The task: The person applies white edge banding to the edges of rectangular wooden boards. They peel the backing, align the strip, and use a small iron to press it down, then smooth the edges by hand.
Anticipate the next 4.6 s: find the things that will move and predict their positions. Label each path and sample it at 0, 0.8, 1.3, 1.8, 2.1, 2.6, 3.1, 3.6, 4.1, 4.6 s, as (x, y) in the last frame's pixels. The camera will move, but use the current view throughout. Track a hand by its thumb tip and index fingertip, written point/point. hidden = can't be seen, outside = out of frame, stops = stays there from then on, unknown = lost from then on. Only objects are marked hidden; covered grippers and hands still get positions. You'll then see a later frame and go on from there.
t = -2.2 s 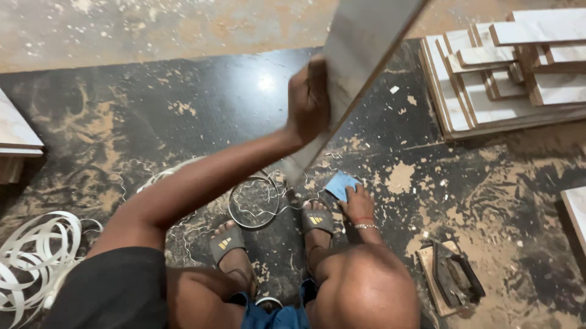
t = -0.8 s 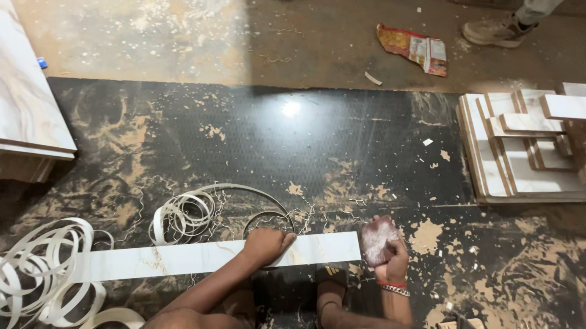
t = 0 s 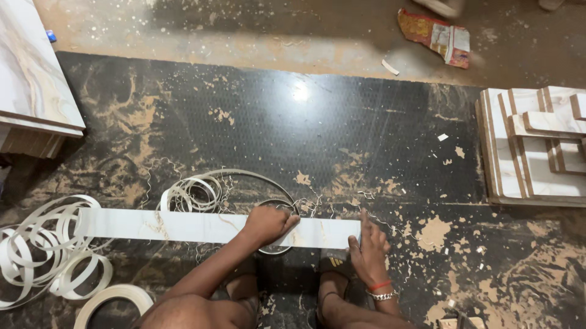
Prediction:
long narrow white marble-patterned board: (220, 228) (219, 221) (214, 213) (214, 214) (224, 215) (214, 204) (301, 134) (477, 229) (452, 229) (233, 220)
blue-backed sandpaper piece: (363, 235) (362, 232) (357, 227) (373, 236) (382, 240) (397, 248) stops
left hand: (298, 219)/(283, 223) (298, 216)/(282, 219) (294, 209)/(279, 212) (293, 206)/(279, 210) (299, 214)/(286, 216) (311, 219)/(290, 222) (335, 264)/(357, 236) (319, 271)/(339, 244) (314, 261)/(332, 239) (283, 259)/(301, 223)
right hand: (351, 237)/(365, 212) (351, 230)/(366, 203) (346, 233)/(361, 206) (344, 234)/(360, 207) (367, 225)/(381, 204) (321, 262)/(339, 220) (343, 271)/(367, 257) (385, 265)/(405, 277) (376, 284)/(403, 291) (352, 283)/(349, 244)

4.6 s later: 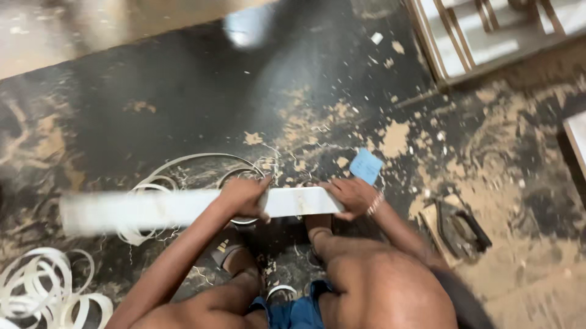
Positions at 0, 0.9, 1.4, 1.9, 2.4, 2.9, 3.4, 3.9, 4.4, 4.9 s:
long narrow white marble-patterned board: (201, 207) (200, 214) (184, 204) (180, 192) (177, 199) (175, 194) (172, 197) (182, 200) (178, 198) (177, 200)
blue-backed sandpaper piece: (365, 166) (377, 157) (353, 149) (320, 138) (322, 138) (324, 136) hidden hidden hidden hidden
left hand: (265, 222)/(270, 182) (261, 184)/(240, 183) (255, 180)/(228, 177) (237, 170)/(209, 176) (246, 179)/(218, 178) (242, 173)/(219, 173) (238, 178)/(212, 182) (237, 173)/(214, 175) (236, 174)/(209, 178) (235, 176)/(208, 182)
right hand: (337, 214)/(322, 181) (364, 160)/(385, 133) (313, 150)/(342, 110) (309, 150)/(331, 107) (310, 144)/(333, 95) (315, 144)/(336, 98) (314, 153)/(338, 109) stops

